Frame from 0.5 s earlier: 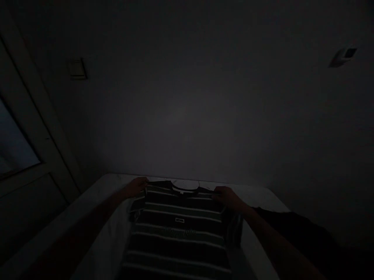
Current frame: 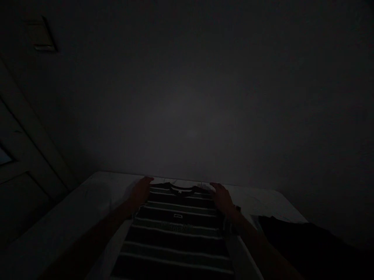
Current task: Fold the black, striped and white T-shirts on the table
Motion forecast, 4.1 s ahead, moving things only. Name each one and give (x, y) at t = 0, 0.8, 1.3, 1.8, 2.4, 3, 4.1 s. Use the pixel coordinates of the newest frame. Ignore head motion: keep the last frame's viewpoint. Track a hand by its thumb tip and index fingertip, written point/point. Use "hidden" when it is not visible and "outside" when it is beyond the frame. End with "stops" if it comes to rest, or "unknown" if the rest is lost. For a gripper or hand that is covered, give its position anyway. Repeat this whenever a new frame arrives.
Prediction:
dark striped T-shirt: (177, 237) (177, 261) (172, 241) (172, 241) (171, 242) (182, 240) (174, 262)
left hand: (148, 188)/(153, 183) outside/(141, 279) (135, 205)/(136, 203) (120, 200)/(124, 190) (129, 204)/(131, 195) (183, 203)/(183, 192) (222, 267)/(222, 243)
right hand: (211, 193)/(208, 187) outside (148, 236)/(149, 216) (141, 208)/(142, 195) (139, 209)/(144, 194) (234, 206)/(238, 203) (240, 266)/(231, 250)

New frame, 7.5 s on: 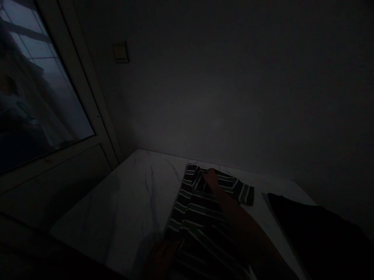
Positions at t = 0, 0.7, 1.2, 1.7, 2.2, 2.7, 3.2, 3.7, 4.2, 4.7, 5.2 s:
dark striped T-shirt: (207, 218) (205, 215) (204, 212) (203, 210) (204, 210) (200, 206) (199, 207) (200, 210) (207, 219) (208, 215) (208, 215)
right hand: (204, 172)/(205, 169) (185, 166)/(187, 166) (184, 166)/(183, 161) (184, 164)/(182, 160) (212, 256)/(209, 239) (230, 268)/(224, 261) (238, 276)/(225, 261) outside outside (199, 242)/(189, 229) (162, 250)/(159, 231)

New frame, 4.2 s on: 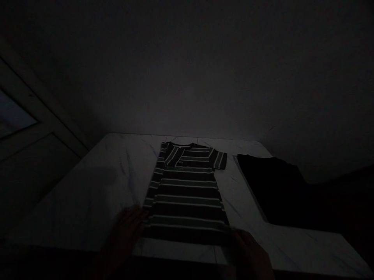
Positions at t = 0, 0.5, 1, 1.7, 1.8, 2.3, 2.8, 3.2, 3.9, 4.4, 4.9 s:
left hand: (141, 224)/(148, 210) (155, 173)/(159, 170) (162, 154)/(165, 148) (169, 151)/(169, 143) (168, 154)/(169, 146) (145, 183)/(147, 174) (136, 232)/(140, 217) (140, 225)/(145, 213) (136, 231)/(147, 218) (135, 234)/(147, 220) (143, 228)/(150, 211)
right hand: (237, 248)/(224, 231) (175, 208)/(165, 200) (144, 222)/(139, 208) (144, 239)/(138, 216) (144, 240)/(138, 215) (168, 218)/(165, 209) (147, 228)/(143, 226) (151, 229)/(141, 223) (152, 233)/(143, 229) (147, 210)/(147, 190) (148, 189)/(149, 174)

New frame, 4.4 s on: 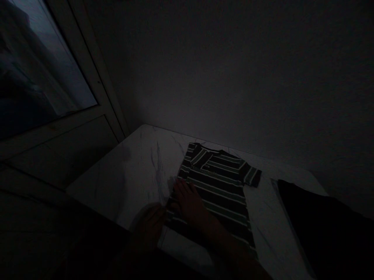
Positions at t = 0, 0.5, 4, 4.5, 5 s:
dark striped T-shirt: (212, 196) (212, 191) (205, 189) stops
left hand: (156, 224)/(168, 215) (165, 221)/(175, 208) (224, 189)/(228, 187) (221, 205)/(224, 209) (217, 195)/(217, 197)
right hand: (171, 205)/(173, 186) (174, 185)/(177, 171) (237, 261)/(229, 243) unknown

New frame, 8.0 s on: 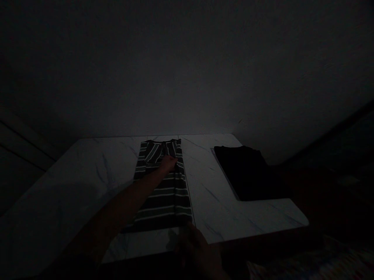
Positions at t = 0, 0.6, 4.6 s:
left hand: (177, 160)/(177, 161) (155, 219)/(161, 203) (181, 215)/(184, 207)
right hand: (181, 232)/(181, 223) (199, 245)/(190, 232) (173, 163)/(169, 155)

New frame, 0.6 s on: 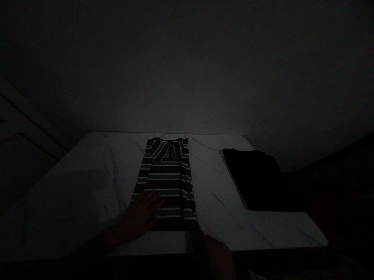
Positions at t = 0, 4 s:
left hand: (157, 219)/(164, 202) (184, 217)/(188, 210)
right hand: (201, 250)/(192, 235) (179, 163)/(175, 154)

